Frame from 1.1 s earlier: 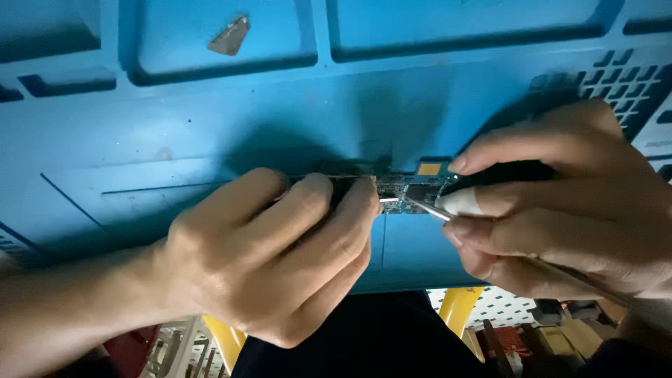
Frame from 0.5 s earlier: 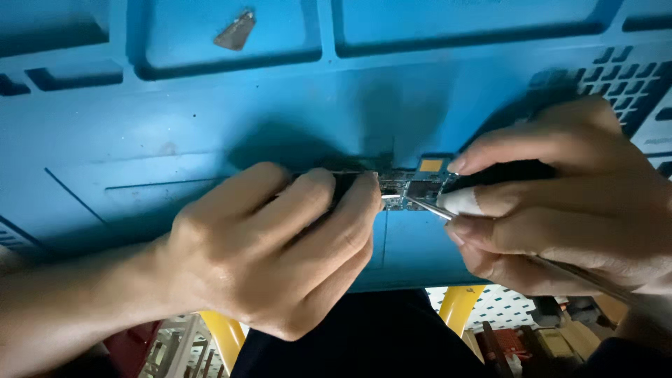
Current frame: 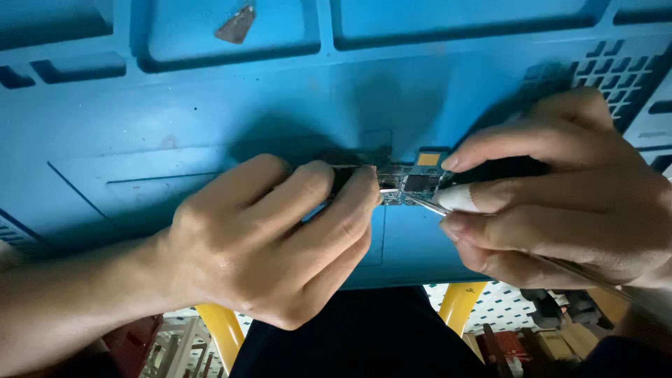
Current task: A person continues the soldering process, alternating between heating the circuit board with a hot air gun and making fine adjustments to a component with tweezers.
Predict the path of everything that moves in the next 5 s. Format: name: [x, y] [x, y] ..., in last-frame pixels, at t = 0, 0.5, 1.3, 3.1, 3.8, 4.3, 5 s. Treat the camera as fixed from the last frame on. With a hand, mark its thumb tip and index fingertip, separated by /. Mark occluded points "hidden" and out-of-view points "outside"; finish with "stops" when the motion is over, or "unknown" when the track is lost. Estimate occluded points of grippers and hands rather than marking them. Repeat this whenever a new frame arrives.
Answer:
green and white toothbrush: hidden hidden hidden outside [431, 365] [423, 367] outside
left hand: [363, 199]/[338, 213] [362, 202]/[336, 213] [368, 202]/[341, 214] [205, 212]/[202, 212] [375, 229]/[356, 202] [378, 225]/[364, 188] [371, 227]/[362, 191]
right hand: [455, 237]/[480, 234] [458, 245]/[470, 235] [459, 252]/[471, 239] [644, 107]/outside [461, 272]/[436, 239] [469, 312]/[438, 278] [492, 311]/[433, 284]

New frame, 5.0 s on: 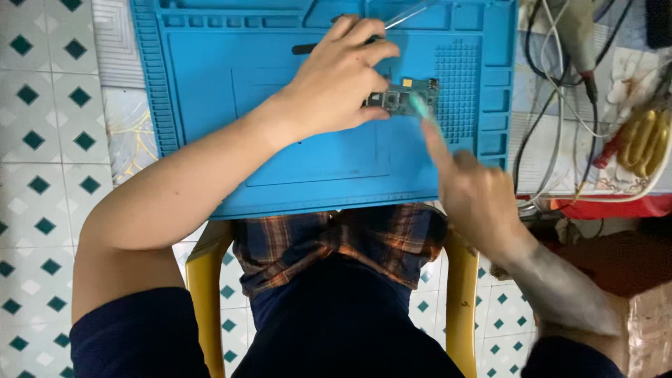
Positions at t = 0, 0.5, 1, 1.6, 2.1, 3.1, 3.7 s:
green circuit board: [395, 100] [395, 100] [395, 100] [395, 100] [395, 100] [395, 100] [401, 84]
silver tweezers: [399, 20] [399, 20] outside outside [530, 2] hidden [498, 20]
black tweezers: [323, 47] [323, 47] [323, 47] [323, 47] [341, 44] [347, 31] [345, 133]
green and white toothbrush: [443, 139] [526, 29] outside stops
left hand: [386, 118]/[381, 88] [384, 118]/[381, 89] [388, 60]/[386, 42] [373, 52]/[359, 14] [358, 31]/[348, 28] [375, 35]/[369, 14] [377, 150]/[340, 121]
right hand: [467, 163]/[427, 122] [519, 50]/[517, 1] [403, 24]/[404, 23] outside [451, 36]/[456, 34] unknown

